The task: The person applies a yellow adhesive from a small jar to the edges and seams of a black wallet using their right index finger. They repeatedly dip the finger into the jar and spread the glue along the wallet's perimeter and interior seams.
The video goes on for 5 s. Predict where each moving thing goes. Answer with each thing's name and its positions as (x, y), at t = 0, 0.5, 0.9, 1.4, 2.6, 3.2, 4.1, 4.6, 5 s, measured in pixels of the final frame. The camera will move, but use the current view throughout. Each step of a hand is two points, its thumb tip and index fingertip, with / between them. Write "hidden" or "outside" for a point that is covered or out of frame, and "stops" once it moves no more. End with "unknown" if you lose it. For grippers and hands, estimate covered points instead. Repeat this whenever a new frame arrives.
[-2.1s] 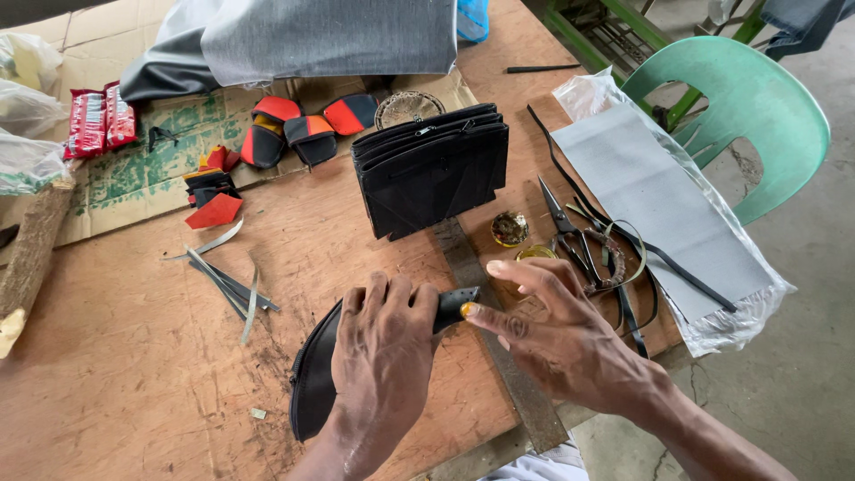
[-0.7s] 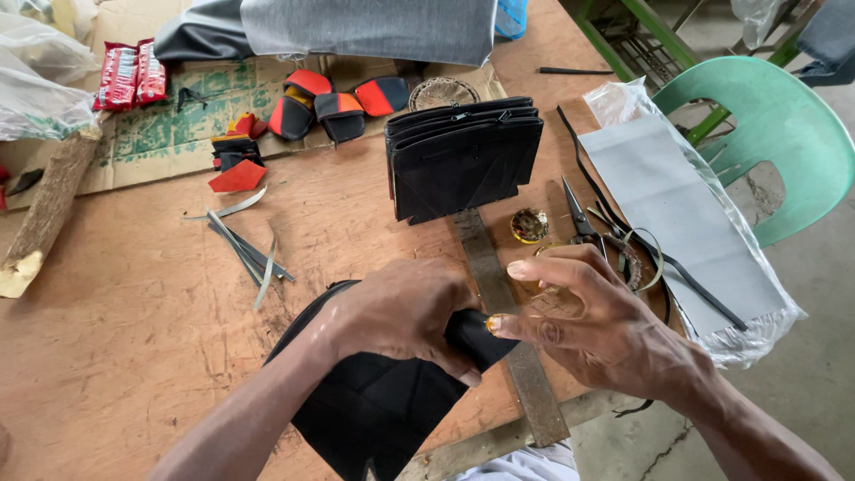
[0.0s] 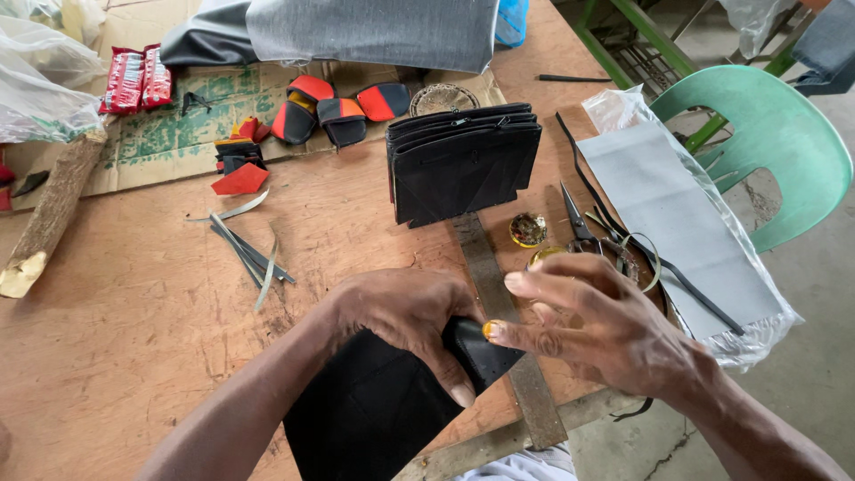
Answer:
black leather zip wallet: (385, 394) (382, 391) (376, 387) (364, 370) (396, 347) (546, 223) (489, 285) (491, 301) (495, 296)
left hand: (461, 408)/(449, 372) (456, 401)/(452, 371) (444, 389)/(442, 363) (313, 311)/(412, 311) (360, 278)/(459, 246) (341, 364)/(449, 310) (464, 315)/(471, 276) (459, 339)/(458, 272) (483, 328)/(488, 284)
right hand: (533, 344)/(499, 339) (528, 346)/(491, 336) (545, 351)/(523, 343) (616, 281)/(669, 218) (493, 405)/(551, 281) (605, 255)/(647, 158) (577, 317)/(556, 279) (594, 301)/(556, 264) (587, 315)/(571, 275)

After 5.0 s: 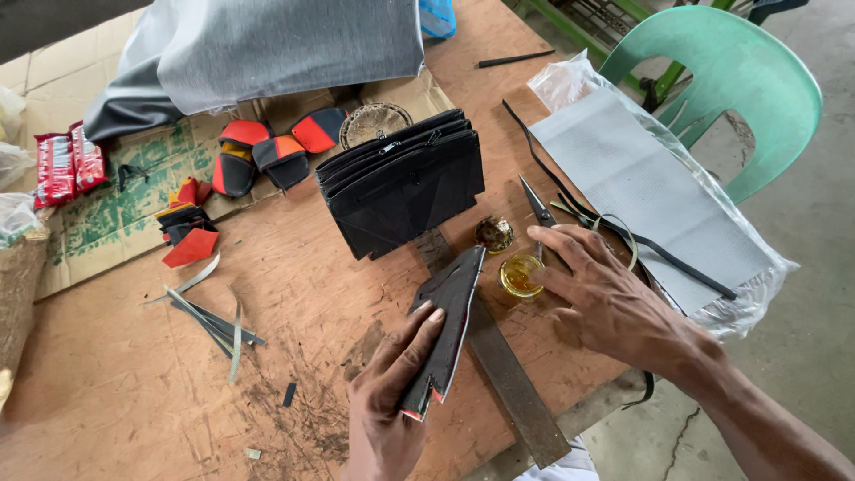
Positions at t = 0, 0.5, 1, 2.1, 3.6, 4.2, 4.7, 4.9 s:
black leather zip wallet: (445, 327) (436, 340) (437, 346) (438, 349) (426, 343) (423, 337) (430, 322) (434, 317)
left hand: (439, 363)/(434, 317) (433, 371)/(428, 325) (434, 375)/(429, 333) (429, 378)/(432, 338) (424, 378)/(420, 339) (411, 361)/(391, 322) (417, 361)/(420, 310) (419, 354)/(426, 305)
right hand: (553, 319)/(529, 280) (566, 341)/(575, 247) (504, 392)/(500, 265) (502, 339)/(507, 251) (499, 310)/(480, 253) (548, 312)/(528, 264) (572, 304)/(564, 267) (613, 343)/(629, 254)

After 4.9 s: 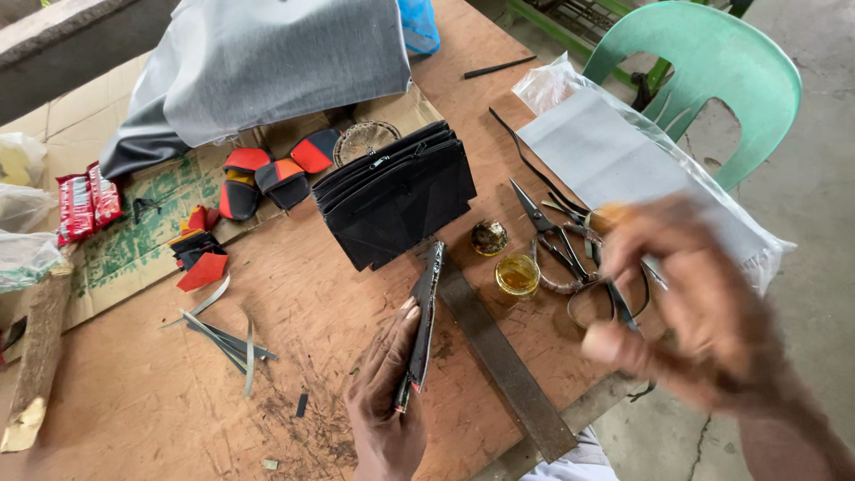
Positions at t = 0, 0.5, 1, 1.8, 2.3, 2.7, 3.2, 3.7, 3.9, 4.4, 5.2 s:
black leather zip wallet: (421, 325) (420, 322) (418, 317) (412, 327) (399, 343) (340, 371) (337, 371) (339, 368) (341, 366) (335, 361) (349, 357)
left hand: (410, 362)/(411, 314) (407, 363)/(408, 316) (406, 360)/(403, 313) (395, 367)/(401, 319) (414, 381)/(397, 334) (402, 449)/(406, 379) (400, 462)/(404, 384) (408, 463)/(412, 379) (406, 463)/(405, 374) (381, 411)/(391, 357) (394, 397)/(393, 341)
right hand: (585, 336)/(591, 249) (485, 445)/(436, 358) (466, 408)/(431, 369) (453, 426)/(412, 376) (476, 350)/(429, 318) (493, 323)/(451, 292) (492, 326)/(449, 310) (486, 365)/(440, 345) (489, 374)/(455, 335) (487, 400)/(442, 381) (502, 344)/(448, 321)

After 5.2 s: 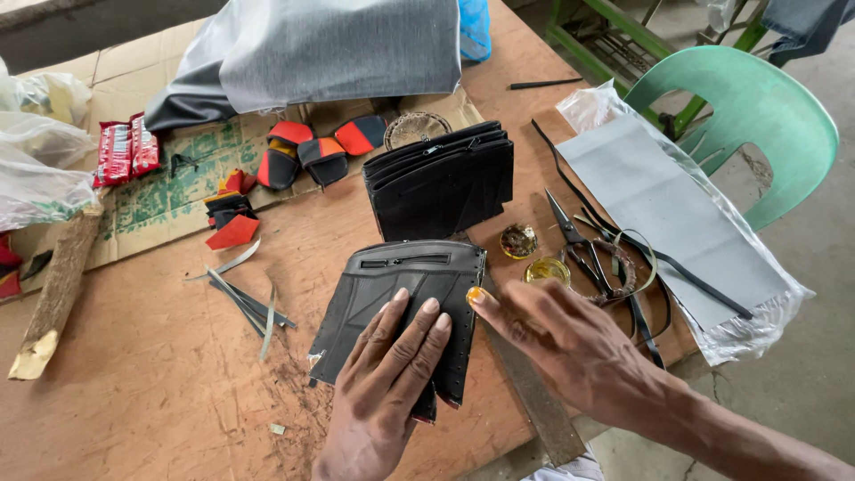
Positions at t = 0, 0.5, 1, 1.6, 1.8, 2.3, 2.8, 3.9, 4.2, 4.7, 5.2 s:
black leather zip wallet: (398, 325) (404, 316) (397, 307) (319, 342) (372, 388) (420, 371) (425, 380) (414, 372) (412, 362) (410, 353) (413, 348)
left hand: (433, 371)/(445, 315) (442, 360)/(453, 308) (431, 350)/(439, 293) (254, 347)/(238, 330) (325, 342)/(314, 309) (455, 320)/(438, 307) (481, 340)/(463, 316) (472, 319)/(458, 303) (465, 309)/(449, 294) (466, 302)/(453, 285) (466, 296)/(456, 283)
right hand: (534, 341)/(489, 308) (538, 350)/(492, 312) (516, 422)/(471, 384) (575, 328)/(549, 284) (565, 310)/(544, 286) (599, 318)/(583, 281) (553, 421)/(507, 305) (539, 422)/(493, 356) (545, 435)/(493, 390) (545, 402)/(494, 370) (540, 406)/(502, 379)

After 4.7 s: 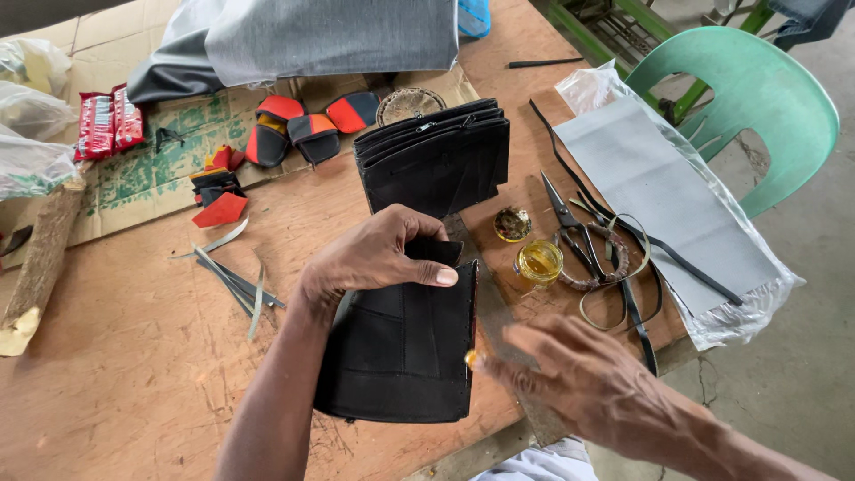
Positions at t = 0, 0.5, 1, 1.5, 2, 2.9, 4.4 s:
black leather zip wallet: (398, 334) (400, 329) (398, 318) (413, 309) (417, 344) (469, 343) (462, 336)
left hand: (456, 283)/(442, 267) (456, 277)/(446, 264) (452, 265)/(441, 255) (408, 238)/(401, 227) (303, 284)/(369, 316) (440, 364)/(454, 337) (455, 362)/(457, 343)
right hand: (533, 384)/(482, 352) (528, 387)/(490, 361) (531, 389)/(478, 362) (522, 378)/(582, 240) (495, 320)/(507, 228) (565, 289)/(536, 277) (535, 352)/(521, 240)

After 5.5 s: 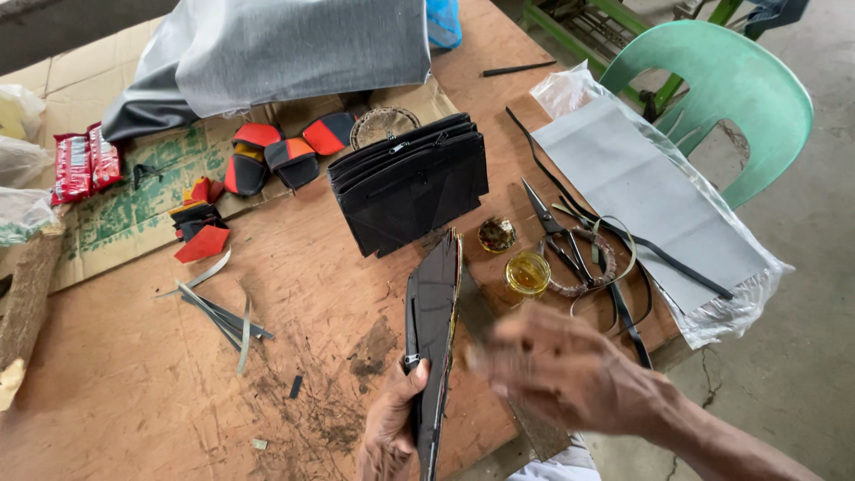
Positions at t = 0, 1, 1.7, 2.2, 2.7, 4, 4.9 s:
black leather zip wallet: (432, 345) (436, 352) (413, 337) (402, 352) (419, 339) (427, 321) (414, 306)
left hand: (427, 366)/(433, 355) (430, 371)/(435, 341) (407, 356)/(420, 336) (413, 383)/(421, 358) (426, 363)/(430, 339) (427, 348)/(440, 343) (373, 377)/(374, 320)
right hand: (487, 393)/(457, 354) (526, 291)/(488, 237) (531, 384)/(502, 332) (550, 310)/(520, 283) (539, 311)/(541, 275) (485, 400)/(445, 364) (479, 339)/(502, 253)

